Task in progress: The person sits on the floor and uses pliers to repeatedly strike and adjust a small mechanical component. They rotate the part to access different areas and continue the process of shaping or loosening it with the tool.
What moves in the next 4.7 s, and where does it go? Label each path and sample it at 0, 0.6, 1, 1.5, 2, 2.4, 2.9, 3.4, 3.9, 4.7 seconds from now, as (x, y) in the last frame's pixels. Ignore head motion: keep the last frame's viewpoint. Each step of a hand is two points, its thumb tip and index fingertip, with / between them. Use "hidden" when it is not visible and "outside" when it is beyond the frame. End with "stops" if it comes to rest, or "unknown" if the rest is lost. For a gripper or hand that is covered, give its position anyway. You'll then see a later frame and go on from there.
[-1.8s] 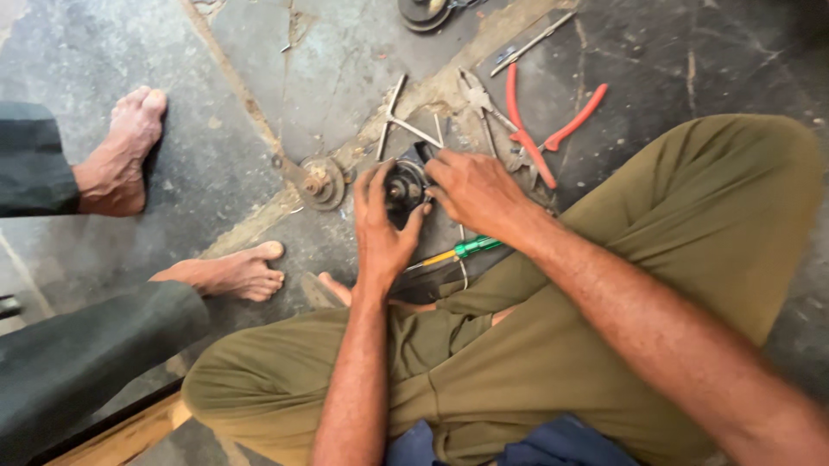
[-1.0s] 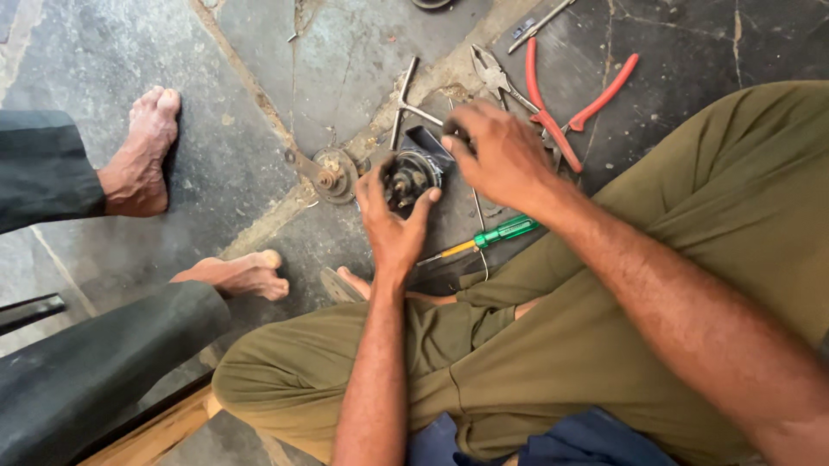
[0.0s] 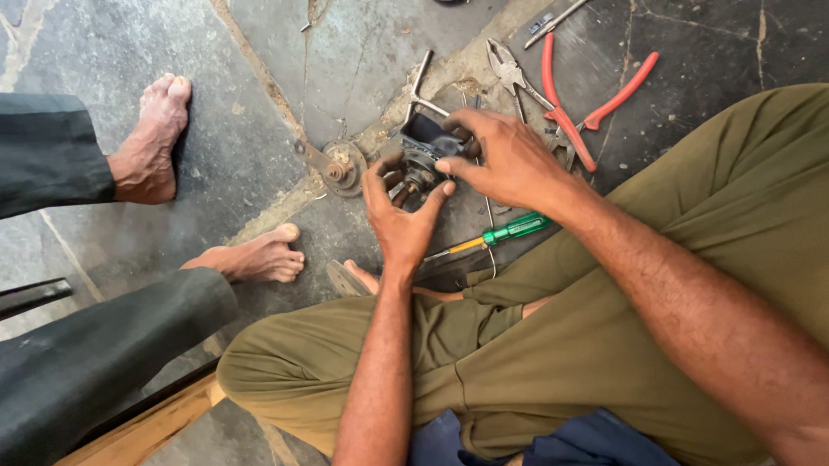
black round vehicle horn with flared mouth: (421, 158) (428, 171) (428, 168) (425, 168) (436, 179) (418, 180) (385, 166) (403, 163) (404, 150) (403, 148)
left hand: (451, 185)/(398, 155) (456, 187)/(406, 159) (455, 184)/(409, 156) (447, 187)/(408, 152) (461, 203)/(420, 164) (448, 195)/(401, 164) (399, 183)/(371, 168) (427, 177)/(381, 164) (423, 178)/(380, 154) (449, 182)/(353, 134)
right hand: (443, 165)/(451, 127) (455, 168)/(452, 150) (455, 159)/(459, 148) (451, 158)/(454, 128) (459, 114)/(462, 106) (446, 173)/(450, 157) (470, 162)/(478, 147) (449, 158)/(447, 128) (454, 164)/(459, 141) (464, 139)/(426, 100)

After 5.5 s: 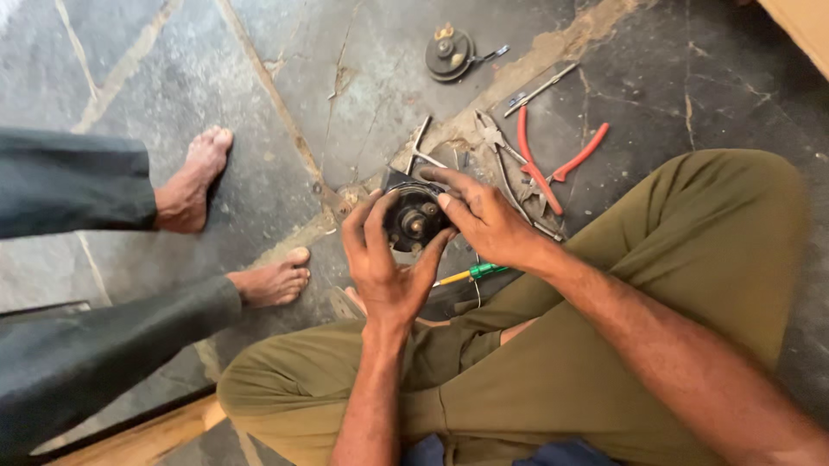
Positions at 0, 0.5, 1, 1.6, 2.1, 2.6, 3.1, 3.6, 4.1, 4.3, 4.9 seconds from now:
black round vehicle horn with flared mouth: (414, 211) (411, 217) (389, 215) (388, 207) (382, 203) (399, 209) (398, 218) stops
combination pliers with one red handle: (506, 153) (506, 153) (506, 153) (506, 153) (506, 153) (506, 153) (506, 153) (506, 153) (502, 149) (504, 145) (544, 119)
thin metal rod: (458, 233) (458, 233) (458, 233) (458, 233) (458, 233) (458, 233) (458, 233) (458, 233) (480, 199) (460, 200) (385, 204)
left hand: (447, 233)/(392, 195) (441, 231)/(388, 204) (438, 227)/(376, 209) (444, 225)/(374, 206) (441, 223)/(379, 216) (442, 220)/(379, 205) (428, 219)/(387, 204) (432, 225)/(417, 229) (482, 248)/(472, 247) (478, 249)/(465, 244) (421, 216)/(417, 210)
right hand: (443, 198)/(426, 173) (453, 200)/(464, 150) (439, 204)/(450, 144) (436, 215)/(442, 144) (431, 221)/(434, 144) (445, 204)/(452, 144) (452, 193)/(465, 161) (475, 175)/(504, 148) (511, 197)/(518, 151) (509, 196)/(521, 147) (540, 126)/(532, 133)

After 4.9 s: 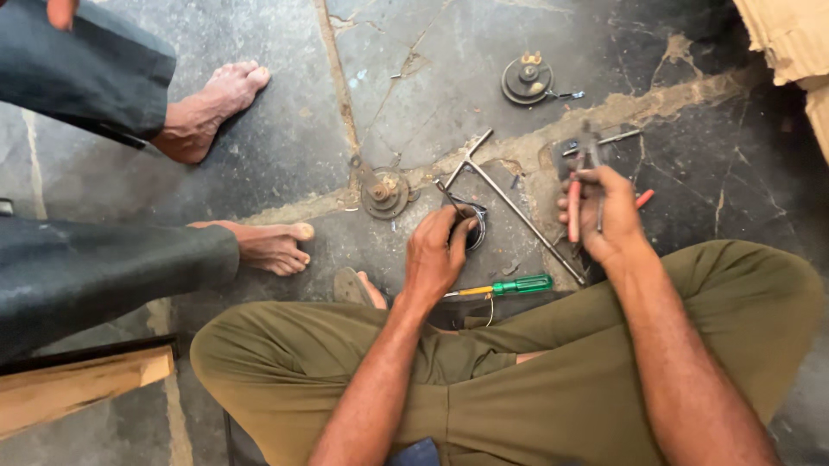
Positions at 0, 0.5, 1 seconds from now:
combination pliers with one red handle: (587, 168) (596, 148) (535, 185)
thin metal rod: (447, 195) (477, 204) (519, 188)
left hand: (468, 219)/(465, 212) (473, 218)/(471, 210) (475, 215)/(483, 204)
right hand: (584, 173)/(574, 177) (582, 167)/(584, 153) (566, 222)/(528, 172)

